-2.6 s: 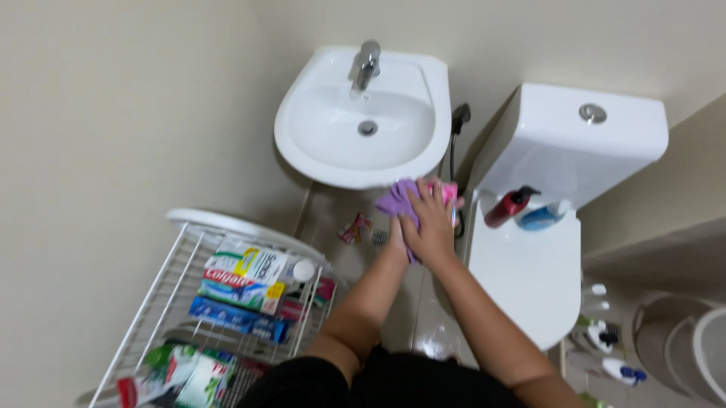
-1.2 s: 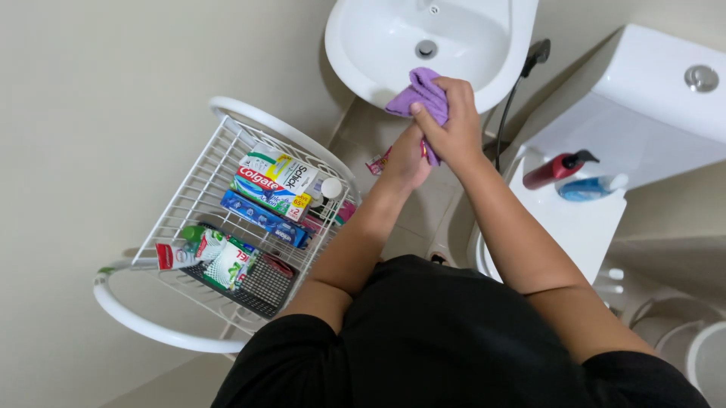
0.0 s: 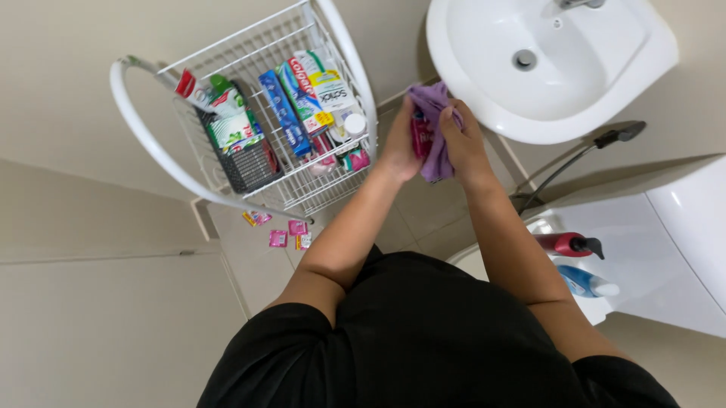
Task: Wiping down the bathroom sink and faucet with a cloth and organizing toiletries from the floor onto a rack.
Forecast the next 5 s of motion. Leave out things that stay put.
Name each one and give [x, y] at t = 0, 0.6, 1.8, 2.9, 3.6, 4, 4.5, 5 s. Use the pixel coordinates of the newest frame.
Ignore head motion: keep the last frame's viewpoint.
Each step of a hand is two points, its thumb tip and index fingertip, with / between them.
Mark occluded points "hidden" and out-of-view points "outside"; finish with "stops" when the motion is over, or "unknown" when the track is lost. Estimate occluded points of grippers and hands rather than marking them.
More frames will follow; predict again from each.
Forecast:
purple cloth: [437, 127] [286, 115] [276, 128] [288, 145] [295, 146] [290, 181] [315, 234] [294, 268]
pink sachet: [421, 134] hidden [257, 150] [283, 158] [279, 153] stops
left hand: [408, 81]/[441, 94] [283, 114]/[316, 111] [234, 155]/[228, 140] [244, 132]/[258, 148] [254, 148]/[252, 147] [264, 181]/[267, 173] [284, 248]/[288, 244] [255, 288]/[261, 286]
right hand: [446, 101]/[439, 99] [287, 125]/[297, 100] [274, 114]/[278, 112] [284, 124]/[286, 132] [302, 126]/[295, 138] [299, 161]/[287, 171] [319, 215]/[313, 226] [295, 247]/[291, 259]

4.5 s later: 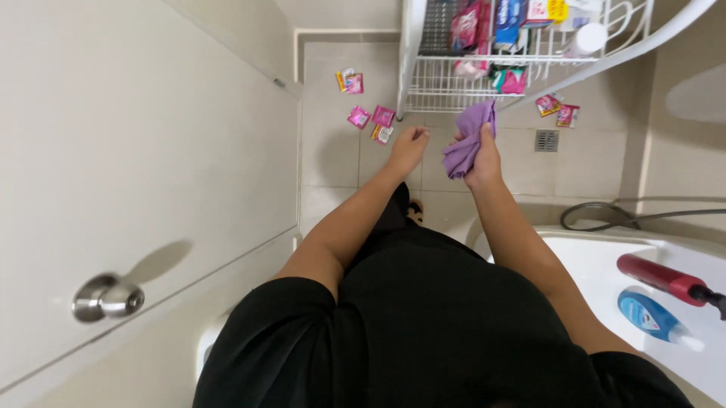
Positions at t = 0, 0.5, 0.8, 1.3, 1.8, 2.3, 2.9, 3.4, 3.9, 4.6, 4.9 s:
purple cloth: [468, 138] [414, 159] [394, 142] [387, 126] [387, 127] [389, 129] [385, 129] [358, 107] [344, 100] [367, 94] [349, 103]
pink sachet: [383, 116] [383, 116] [383, 116] [383, 116] [383, 116] [378, 120] [371, 126] [351, 118] [347, 93] [342, 112] [347, 115]
left hand: [427, 134]/[427, 132] [360, 156]/[363, 156] [355, 149]/[357, 150] [371, 139]/[370, 136] [381, 125]/[384, 108] [375, 133]/[377, 122] [377, 137]/[373, 133] [355, 111]/[358, 108] [347, 95]/[358, 91] [332, 100]/[346, 96] [340, 102]/[355, 98]
right hand: [491, 121]/[470, 128] [430, 138]/[414, 148] [405, 126]/[394, 134] [393, 114]/[389, 119] [392, 120]/[388, 120] [394, 121]/[391, 120] [390, 121]/[387, 121] [359, 110]/[360, 101] [347, 110]/[352, 96] [366, 92]/[368, 89] [353, 104]/[358, 97]

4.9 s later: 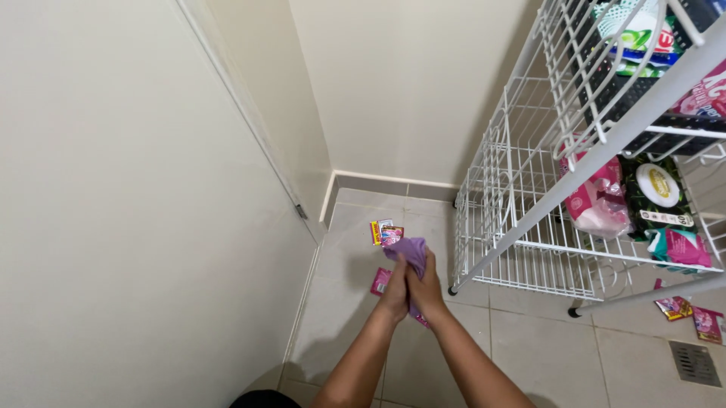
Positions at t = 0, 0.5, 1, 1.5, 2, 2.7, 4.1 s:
purple cloth: [410, 256] [435, 253] [416, 260] [396, 270] [411, 257] [445, 216] hidden
pink sachet: [408, 274] [414, 283] [400, 273] [402, 281] [405, 289] [416, 243] hidden
left hand: [397, 250]/[419, 249] [400, 265]/[416, 267] [384, 257]/[403, 259] [394, 261]/[409, 260] [401, 266]/[416, 265] [404, 252]/[418, 225] unknown
right hand: [417, 257]/[425, 248] [435, 246]/[434, 245] [407, 280]/[420, 258] [398, 277]/[415, 247] [410, 268]/[419, 252] [434, 211]/[440, 208] unknown

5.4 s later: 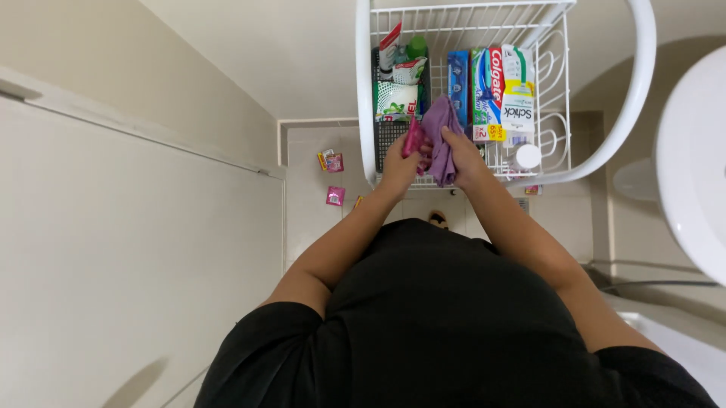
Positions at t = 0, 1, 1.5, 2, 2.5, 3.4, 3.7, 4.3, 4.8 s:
purple cloth: [441, 136] [453, 131] [452, 132] [456, 143] [448, 189] [431, 274] [416, 275] [364, 259] [346, 223]
pink sachet: [413, 138] [419, 143] [418, 143] [419, 145] [414, 156] stops
left hand: [428, 157]/[422, 133] [427, 136]/[406, 138] [403, 122]/[405, 139] [422, 143]/[411, 147] [413, 188]/[412, 167] [360, 264]/[363, 259] [340, 267]/[343, 262] [298, 265]/[305, 263] [301, 224]/[306, 223]
right hand: [440, 127]/[439, 128] [456, 120]/[455, 120] [456, 121]/[456, 122] [463, 134]/[460, 135] [455, 183]/[448, 182] [440, 266]/[430, 266] [423, 265]/[414, 266] [367, 250]/[368, 250] [348, 216]/[353, 215]

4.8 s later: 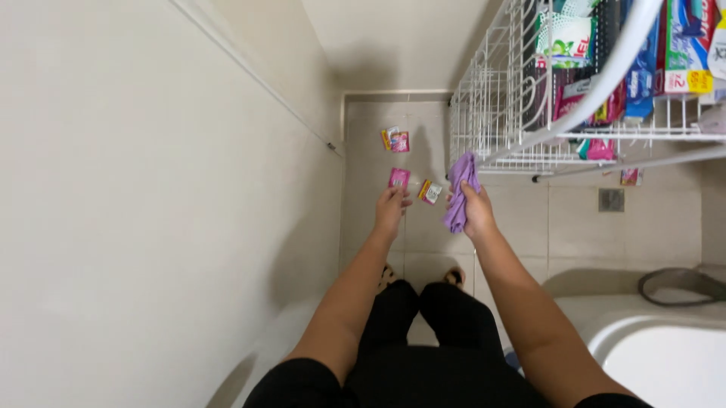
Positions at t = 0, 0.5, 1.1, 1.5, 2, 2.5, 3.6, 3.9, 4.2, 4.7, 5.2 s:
purple cloth: [461, 190] [445, 190] [442, 193] [443, 198] [445, 196] [408, 161] [410, 152] [421, 154] [424, 165] [418, 174] [431, 149]
pink sachet with yellow strip: [430, 192] [430, 192] [430, 192] [431, 190] [422, 186] hidden hidden [418, 171] [413, 176] [417, 173] [423, 168]
left hand: [401, 191]/[405, 190] [413, 194]/[412, 193] [422, 199]/[421, 180] [426, 193]/[419, 184] [420, 191]/[422, 185] [411, 165]/[422, 163] [410, 164]/[426, 161] [424, 172]/[427, 161] [411, 169]/[417, 161] [409, 164]/[424, 163] [427, 159]/[433, 150]
right hand: [466, 181]/[467, 181] [449, 183]/[450, 183] [446, 188]/[441, 187] [448, 193]/[442, 193] [449, 191]/[443, 191] [408, 167]/[419, 150] [410, 155]/[416, 145] [421, 156]/[425, 149] [426, 163]/[426, 157] [420, 172]/[419, 163] [432, 152]/[437, 145]

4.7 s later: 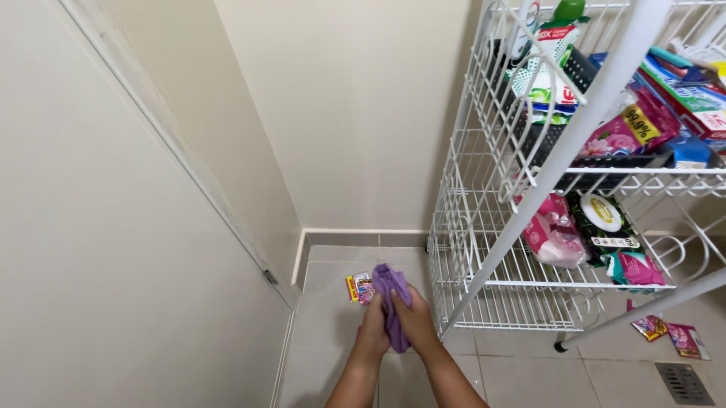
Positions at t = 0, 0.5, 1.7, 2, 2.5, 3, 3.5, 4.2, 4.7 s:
purple cloth: [392, 300] [404, 238] outside outside [712, 93] [708, 95] [712, 100] [702, 109] outside
pink sachet with yellow strip: [387, 280] [390, 250] [627, 116] [634, 54] [592, 89] hidden hidden hidden hidden
left hand: [380, 289]/[401, 290] [399, 252]/[408, 241] [612, 129]/[616, 122] [635, 77]/[617, 48] [589, 92]/[587, 67] [598, 102]/[611, 86] [627, 84]/[607, 90] [651, 91]/[587, 105] [697, 173]/[681, 137]
right hand: [394, 295]/[393, 285] [406, 244]/[412, 232] outside outside outside/[722, 77] outside/[720, 77] outside/[722, 84] outside/[715, 92] outside

